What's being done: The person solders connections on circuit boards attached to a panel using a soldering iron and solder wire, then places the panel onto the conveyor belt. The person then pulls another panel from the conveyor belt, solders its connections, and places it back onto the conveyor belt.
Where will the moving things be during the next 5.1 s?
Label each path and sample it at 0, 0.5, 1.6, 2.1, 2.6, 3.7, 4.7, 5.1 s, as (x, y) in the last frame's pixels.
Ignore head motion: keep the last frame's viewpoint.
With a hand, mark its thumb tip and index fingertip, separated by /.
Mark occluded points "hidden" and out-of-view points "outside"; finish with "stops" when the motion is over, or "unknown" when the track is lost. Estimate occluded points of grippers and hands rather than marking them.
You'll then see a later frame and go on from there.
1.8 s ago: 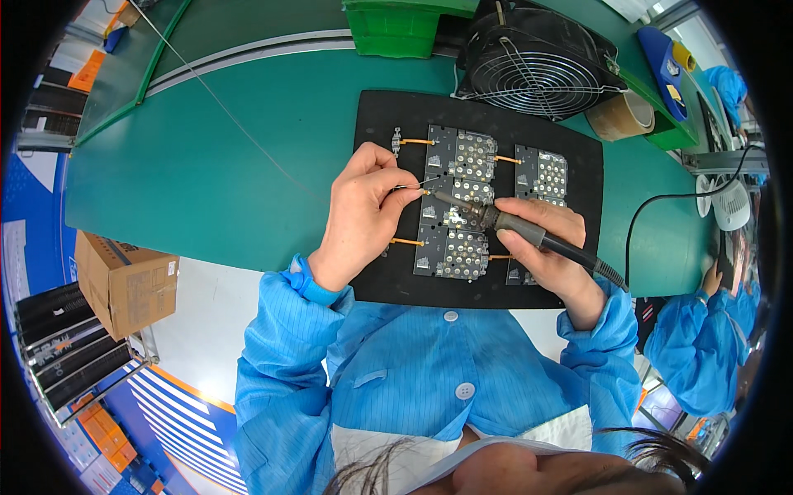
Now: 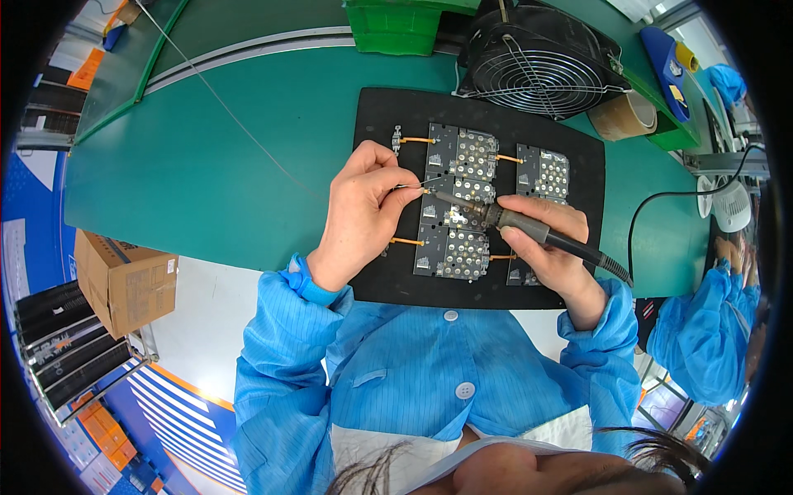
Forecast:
soldering iron: (527, 226) (527, 226) (658, 172) (515, 284) (514, 280) (513, 275) stops
solder wire: hidden (252, 138) (384, 229) (227, 185) (247, 168) (295, 187) (277, 170) (275, 167)
right hand: (502, 233)/(503, 200) (502, 235)/(502, 201) (645, 165)/(654, 149) (490, 290)/(495, 258) (488, 283)/(493, 254) stops

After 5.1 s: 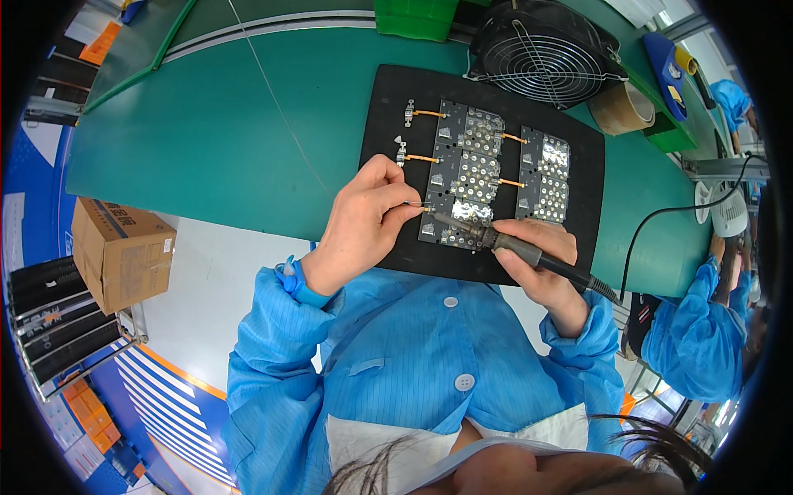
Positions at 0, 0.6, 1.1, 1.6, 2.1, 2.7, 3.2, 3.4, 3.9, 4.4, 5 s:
soldering iron: (518, 246) (549, 248) (658, 181) (602, 218) (592, 202) (587, 194) stops
solder wire: (291, 130) (253, 102) (276, 76) (400, 80) (337, 64) (344, 77) (355, 76) (354, 75) (374, 75) stops
left hand: (413, 211)/(413, 203) (403, 204)/(406, 190) (440, 183)/(432, 179) (561, 245)/(562, 234) (469, 148)/(480, 140) (477, 144)/(487, 136) (492, 149)/(500, 143) (489, 145)/(495, 137) (494, 152)/(500, 140) stops
right hand: (496, 254)/(498, 224) (527, 254)/(529, 224) (650, 176)/(662, 158) (577, 244)/(598, 207) (569, 217)/(576, 172) (569, 196)/(571, 170) (569, 197)/(571, 171) unknown

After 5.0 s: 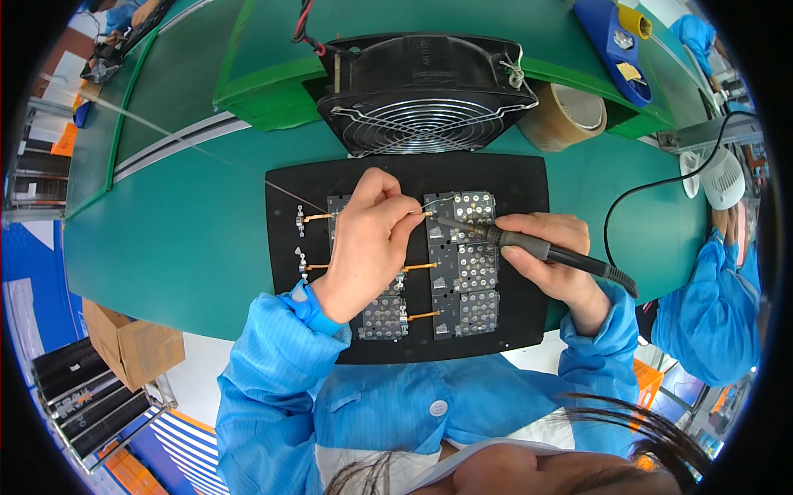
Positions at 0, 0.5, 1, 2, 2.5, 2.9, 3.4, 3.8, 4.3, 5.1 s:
soldering iron: (525, 243) (625, 222) (571, 275) (527, 290) stops
solder wire: (263, 179) (238, 190) (208, 268) (237, 228) (250, 210) (259, 193) (260, 193) (264, 208) stops
left hand: (414, 216)/(415, 207) (395, 221)/(393, 209) (378, 284)/(378, 282) (394, 288)/(407, 282) (408, 277)/(416, 272) (414, 268)/(413, 257) stops
right hand: (504, 254)/(504, 221) (607, 215)/(617, 188) (544, 280)/(552, 246) (504, 295)/(508, 271) stops

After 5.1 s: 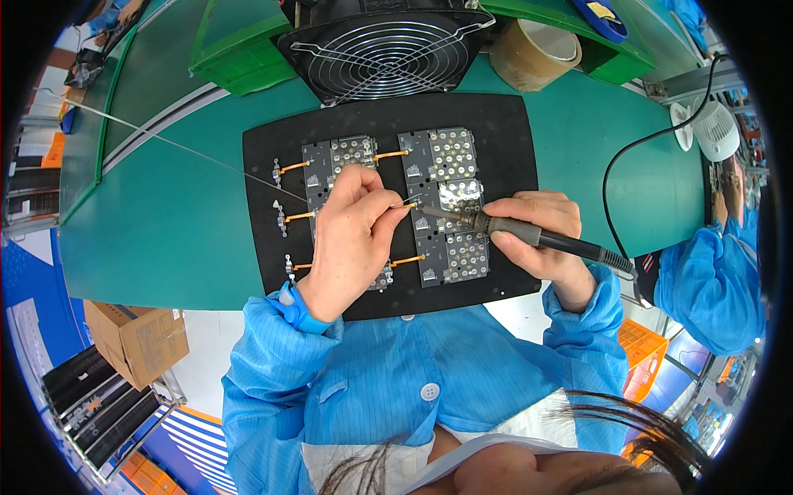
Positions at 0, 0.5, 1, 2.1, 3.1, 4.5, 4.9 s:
soldering iron: (515, 229) (616, 168) (591, 179) (516, 288) (520, 287) (519, 281) (518, 279)
solder wire: (242, 172) (203, 186) (267, 275) (237, 188) (266, 166) hidden (257, 171)
left hand: (399, 211)/(397, 201) (359, 219)/(359, 216) (426, 324)/(420, 322) (401, 267)/(400, 261) (406, 257)/(404, 251) unknown
right hand: (491, 239)/(491, 209) (596, 163)/(606, 132) (567, 169)/(585, 140) (489, 292)/(493, 264) (493, 291)/(497, 263) (495, 293)/(496, 258) (494, 291)/(494, 255)

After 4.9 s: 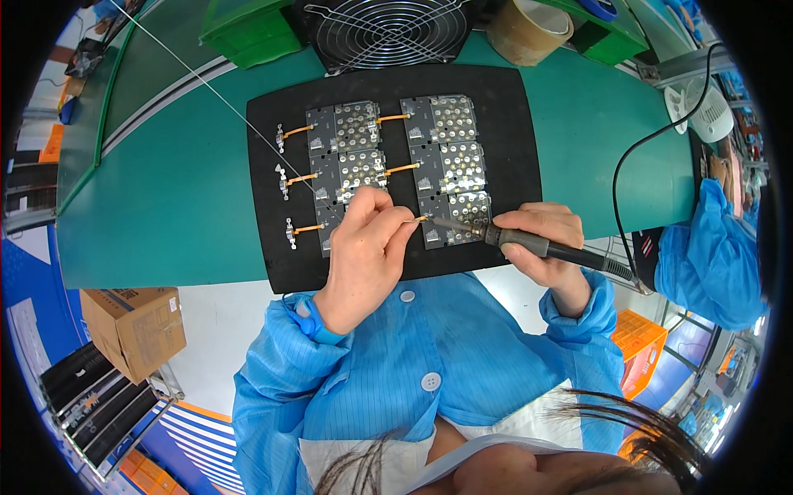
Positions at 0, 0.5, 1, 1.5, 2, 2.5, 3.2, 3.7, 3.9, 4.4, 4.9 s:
black panel with circuit boards: (395, 172) (395, 172) (395, 172) (395, 172) (395, 172) (395, 172) (395, 172) (317, 189) (267, 197) (154, 190) (95, 102)
soldering iron: (524, 241) (524, 243) (524, 243) (523, 246) (554, 235) (595, 181) (567, 126) (506, 194) (457, 199) (489, 193) (489, 193)
solder wire: (263, 137) (260, 140) (255, 139) (252, 138) (258, 135) (226, 162) (177, 238) (42, 242) (32, 218) (49, 194) (60, 180)
left hand: (409, 224)/(408, 218) (409, 225)/(410, 219) (407, 225)/(408, 219) (407, 226)/(409, 220) (405, 221)/(408, 214) (337, 213)/(336, 206) (268, 243)/(260, 253) (187, 277)/(206, 248) (197, 270)/(203, 242) (129, 268)/(132, 246) (123, 116)/(125, 112)
right hand: (501, 254)/(500, 218) (498, 249)/(498, 221) (499, 249)/(497, 222) (503, 256)/(499, 223) (531, 243)/(529, 210) (598, 187)/(595, 153) (556, 129)/(552, 107) (491, 199)/(487, 178) (445, 209)/(436, 185) (475, 196)/(474, 173) (486, 195)/(484, 175)

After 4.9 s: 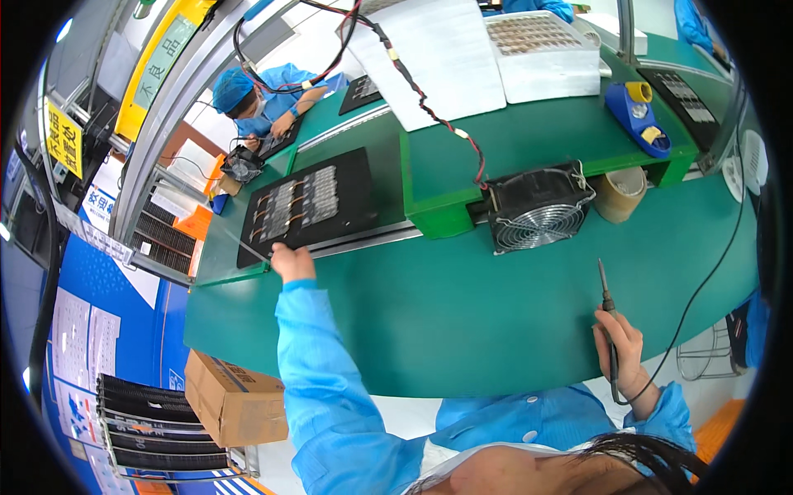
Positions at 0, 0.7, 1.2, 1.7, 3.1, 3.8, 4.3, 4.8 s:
black panel with circuit boards: (304, 204) (394, 153) (396, 147) stops
soldering iron: (611, 324) (620, 316) (620, 313) stops
solder wire: (245, 245) (366, 185) (347, 189) (325, 203) (324, 212) hidden hidden (322, 210)
left hand: (318, 224)/(319, 221) (386, 189)/(397, 187) (374, 195)/(395, 194) (359, 210)/(374, 220) (357, 213)/(376, 207) unknown

